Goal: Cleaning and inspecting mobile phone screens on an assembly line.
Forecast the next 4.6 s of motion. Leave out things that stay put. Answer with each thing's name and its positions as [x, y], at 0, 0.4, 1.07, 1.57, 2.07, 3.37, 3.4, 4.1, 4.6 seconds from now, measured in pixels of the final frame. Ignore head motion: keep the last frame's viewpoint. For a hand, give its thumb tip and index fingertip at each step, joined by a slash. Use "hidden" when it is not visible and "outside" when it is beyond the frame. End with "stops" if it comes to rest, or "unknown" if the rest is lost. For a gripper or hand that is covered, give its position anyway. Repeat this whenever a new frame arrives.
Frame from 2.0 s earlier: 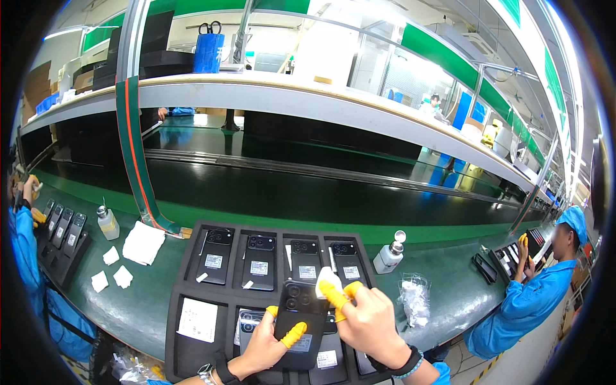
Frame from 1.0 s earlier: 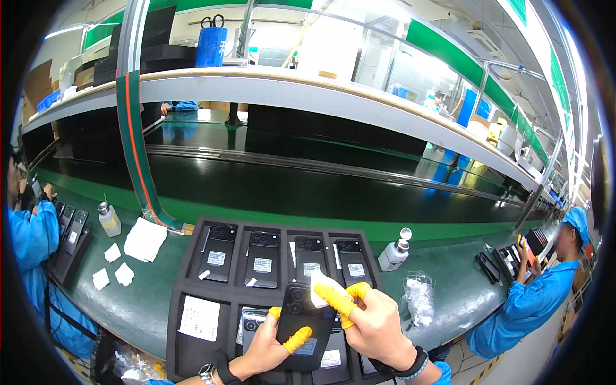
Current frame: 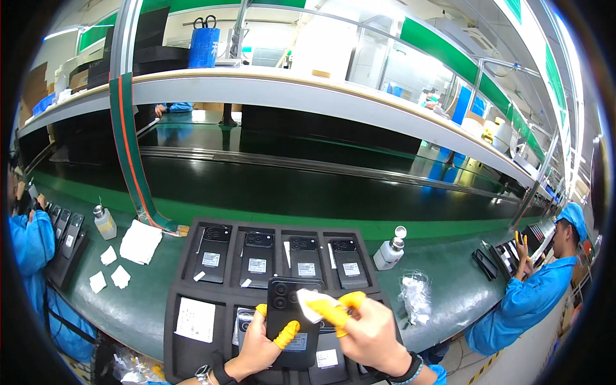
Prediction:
black smartphone: [294, 322] [293, 317] [282, 303] [267, 300] [188, 330] [198, 340] [198, 340] [449, 299] [458, 288]
white cleaning wipe: [311, 304] [328, 296] [399, 236] [402, 237] stops
black foam phone tray: [272, 342] [272, 342] [272, 342] [272, 342] [272, 342] [299, 344] [300, 345] [493, 338] [475, 328]
left hand: [297, 326]/[284, 309] [299, 321]/[284, 303] [291, 312]/[265, 293] [269, 299]/[256, 287] [185, 321]/[180, 318] [163, 356]/[159, 345] [163, 356]/[158, 345] [408, 293]/[422, 294] [438, 308]/[430, 302]
right hand: [342, 320]/[316, 303] [353, 311]/[332, 294] [399, 249]/[401, 240] [392, 264]/[410, 245] [417, 320]/[421, 308] [391, 355]/[379, 353] [390, 359]/[380, 355] [547, 295]/[540, 290] [483, 384]/[484, 378]

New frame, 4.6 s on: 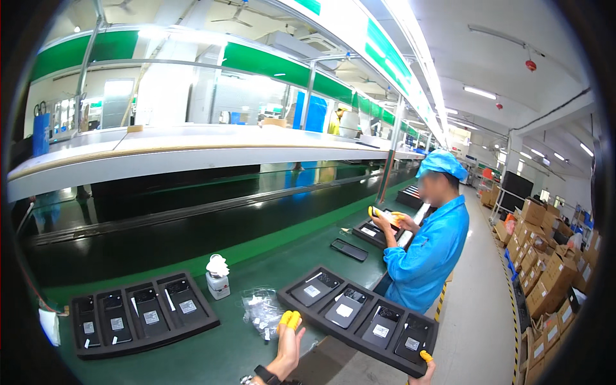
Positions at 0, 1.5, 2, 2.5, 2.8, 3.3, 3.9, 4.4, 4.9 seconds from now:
black smartphone: [315, 288] [285, 242] stops
black foam phone tray: [361, 316] [321, 272] stops
black foam phone tray: [138, 315] [138, 315] [138, 315] [139, 318] [145, 353] [156, 364] [151, 363] stops
clear protective film pieces: hidden hidden hidden hidden hidden [217, 347] [219, 337] stops

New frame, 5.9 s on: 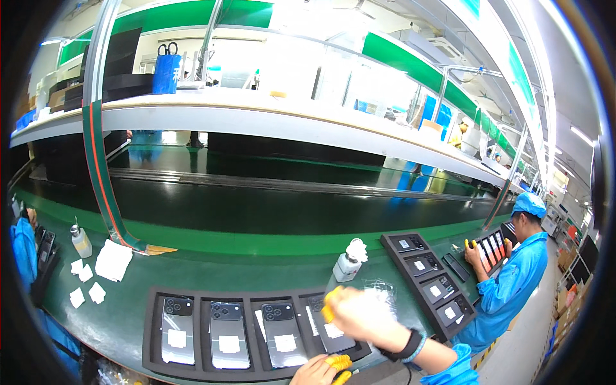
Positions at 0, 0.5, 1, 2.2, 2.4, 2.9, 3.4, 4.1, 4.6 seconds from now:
clear protective film pieces: [329, 296] [280, 324] [280, 318] [295, 310] [319, 243] [225, 325] [224, 319] [228, 323] [229, 322]
left hand: [349, 374]/[349, 364] outside/[284, 383] [244, 371]/[242, 368] [300, 372]/[293, 363] [299, 371]/[293, 364] [220, 380]/[221, 378] [178, 367]/[183, 365] [185, 360]/[187, 359] [187, 359]/[189, 359]
right hand: [331, 311]/[337, 305] [283, 365]/[282, 355] [281, 356]/[284, 347] [312, 298]/[313, 291] [311, 278]/[317, 272] [221, 364]/[225, 354] [222, 354]/[221, 345] [224, 364]/[223, 355] [223, 362]/[225, 355]

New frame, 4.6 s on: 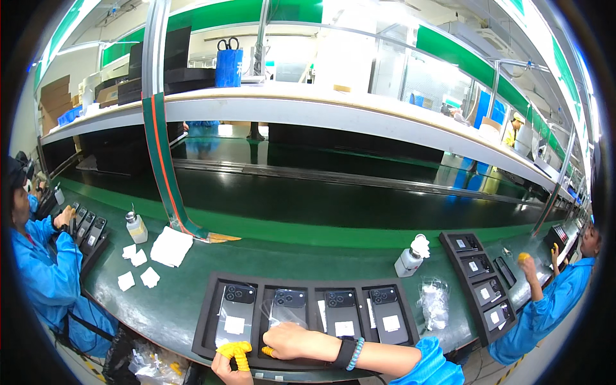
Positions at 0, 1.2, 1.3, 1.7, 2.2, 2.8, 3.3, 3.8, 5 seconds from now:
clear protective film pieces: [286, 312] [287, 310] [287, 310] [287, 313] [284, 316] [287, 316] [284, 321] [284, 314] [239, 304]
left hand: [239, 347]/[242, 347] [244, 347]/[248, 345] [244, 347]/[247, 345] [245, 347]/[247, 344] [246, 348]/[248, 345] [249, 347]/[251, 344] [251, 347]/[252, 345] [288, 354]/[286, 349] [258, 361]/[253, 359]
right hand: [273, 351]/[276, 344] [279, 350]/[285, 341] [276, 353]/[283, 345] [278, 352]/[278, 347] [287, 350]/[289, 343] [275, 354]/[276, 350] [291, 339]/[289, 334] [295, 332]/[296, 322] [222, 342]/[225, 333]

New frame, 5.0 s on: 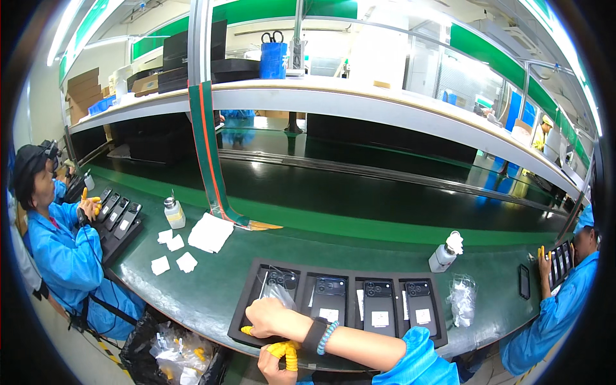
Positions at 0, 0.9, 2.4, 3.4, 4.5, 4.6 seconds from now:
clear protective film pieces: [277, 292] [277, 293] [278, 297] [304, 282] [463, 298] [465, 296]
left hand: [292, 348]/[288, 346] [289, 349]/[285, 344] [290, 349]/[286, 348] [277, 329]/[269, 324] [266, 331]/[261, 325] [267, 329]/[262, 323]
right hand: [256, 329]/[260, 320] [262, 327]/[260, 324] [260, 330]/[263, 320] [317, 275]/[320, 272] [459, 310]/[464, 303] [460, 309]/[465, 303]

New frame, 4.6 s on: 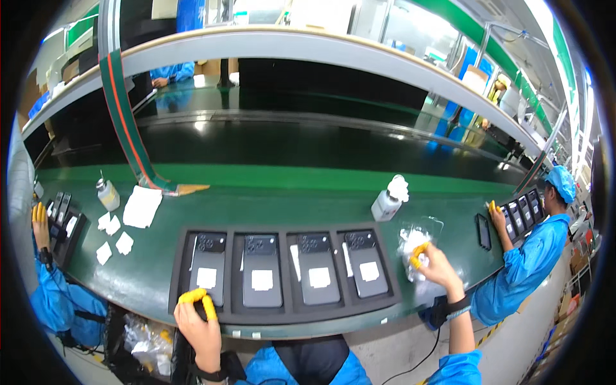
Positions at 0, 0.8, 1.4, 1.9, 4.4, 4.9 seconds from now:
right hand: [413, 262]/[418, 254] [416, 261]/[425, 240] [414, 267]/[424, 245] [410, 271]/[420, 248] unknown

